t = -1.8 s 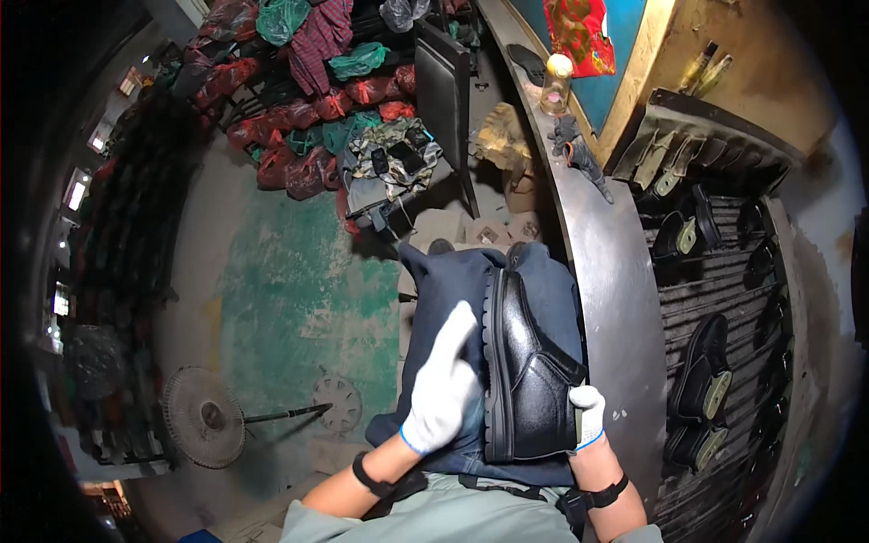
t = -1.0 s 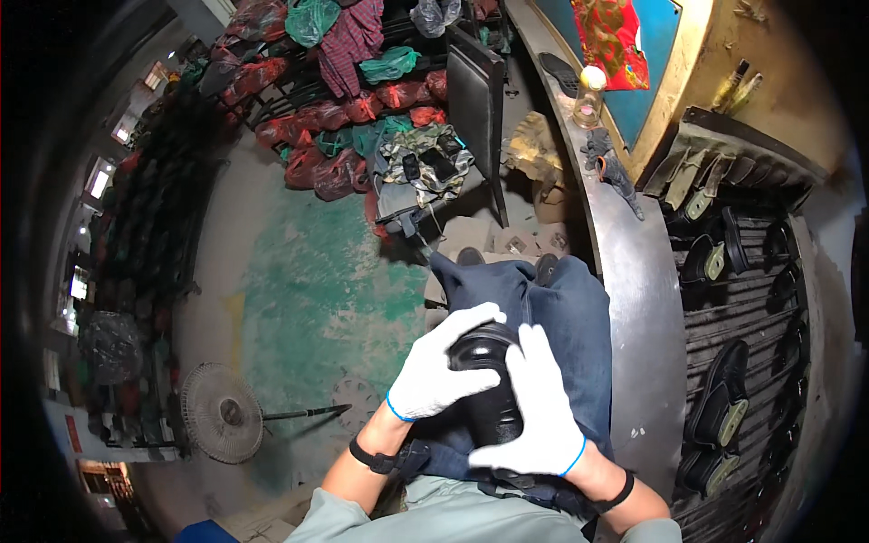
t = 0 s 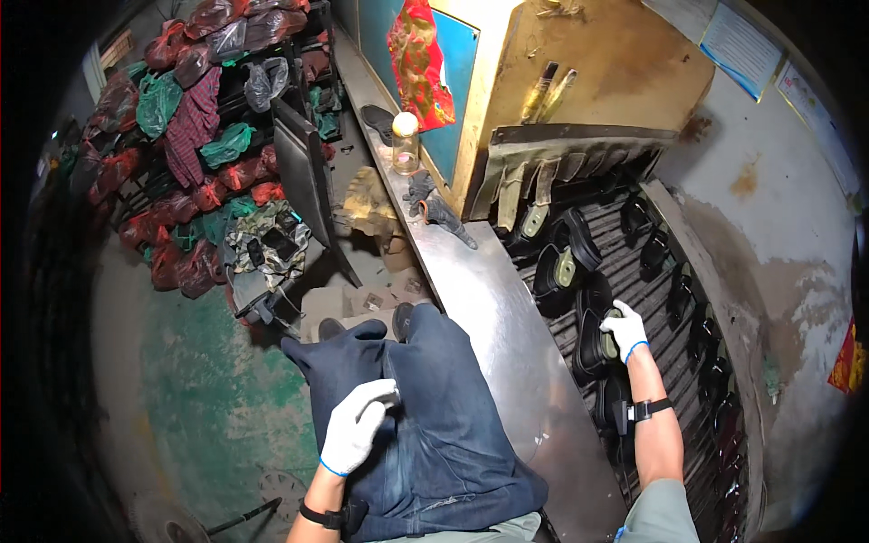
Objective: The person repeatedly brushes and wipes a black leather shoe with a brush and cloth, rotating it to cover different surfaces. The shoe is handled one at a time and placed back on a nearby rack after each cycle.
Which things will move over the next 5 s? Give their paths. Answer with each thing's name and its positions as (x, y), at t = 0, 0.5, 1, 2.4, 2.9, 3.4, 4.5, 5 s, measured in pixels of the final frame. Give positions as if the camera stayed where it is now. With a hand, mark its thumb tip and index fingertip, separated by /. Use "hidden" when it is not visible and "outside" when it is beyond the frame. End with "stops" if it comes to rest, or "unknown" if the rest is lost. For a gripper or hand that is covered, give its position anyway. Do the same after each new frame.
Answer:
black leather shoe: (555, 274) (562, 266) (567, 260) (448, 405) (411, 426) (405, 417) (411, 408) (376, 396)
black rubber sole: (581, 238) (559, 263) (412, 428) (359, 384) (364, 351) (364, 347) (428, 452) (404, 452)
left hand: (385, 406)/(393, 388) (400, 401)/(412, 373) (401, 434)/(379, 379) (330, 359)/(378, 312) (341, 387)/(394, 315) (349, 398)/(394, 317) (437, 498)/(461, 476) (415, 474)/(398, 441)
right hand: (603, 319)/(612, 299) (562, 311)/(570, 289) (551, 279)/(579, 268) (470, 499)/(495, 399) (454, 502)/(468, 412) (442, 490)/(455, 406) (449, 470)/(427, 445) (451, 478)/(416, 449)

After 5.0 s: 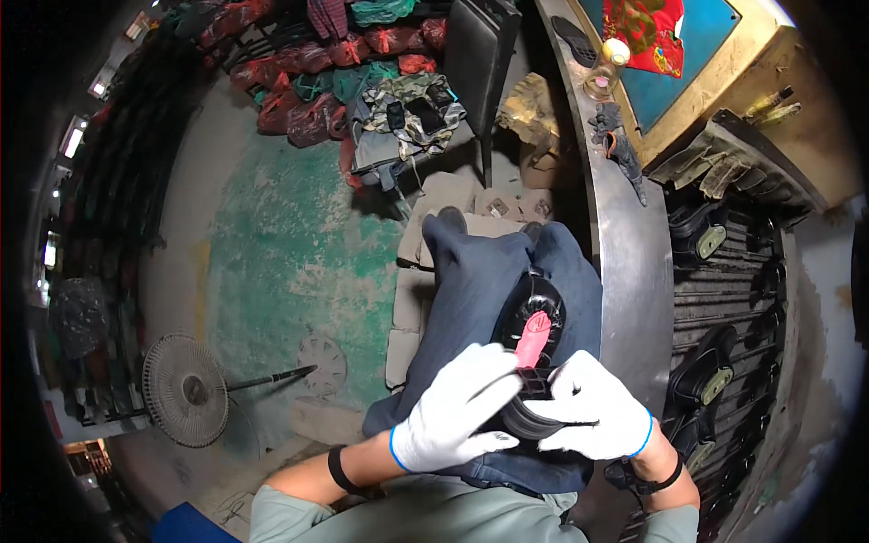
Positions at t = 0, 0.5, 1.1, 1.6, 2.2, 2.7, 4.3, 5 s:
black leather shoe: (530, 339) (549, 250) (588, 330) (566, 397) (560, 419) (511, 414) (677, 361) (727, 338)
black rubber sole: (532, 418) (544, 298) (546, 397) (514, 364) (541, 328) (531, 362) (650, 348) (718, 331)
left hand: (505, 430)/(511, 390) (528, 343)/(523, 302) (543, 418)/(494, 336) (512, 465)/(542, 427) (504, 372)/(500, 303) (477, 350)/(480, 302) (540, 335)/(550, 322) (543, 344)/(548, 328)
right hand: (545, 452)/(532, 411) (543, 365)/(559, 325) (538, 406)/(567, 365) (591, 394)/(551, 364) (519, 477)/(568, 357) (468, 473)/(511, 386) (644, 385)/(670, 368) (674, 357)/(701, 370)

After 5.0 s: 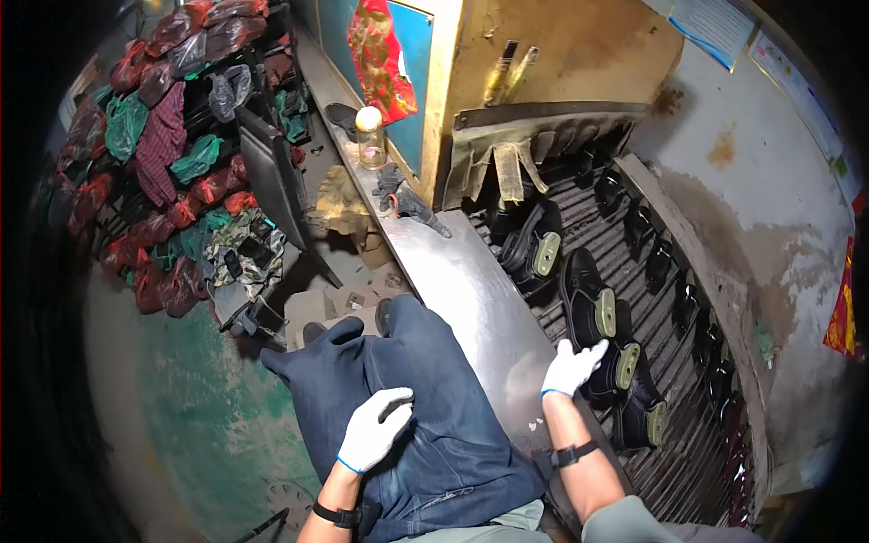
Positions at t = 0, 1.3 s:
black rubber sole: (524, 236) (382, 438)
left hand: (409, 412)/(408, 396) (382, 438)/(371, 399)
right hand: (563, 345)/(599, 338) (529, 279)/(570, 263)

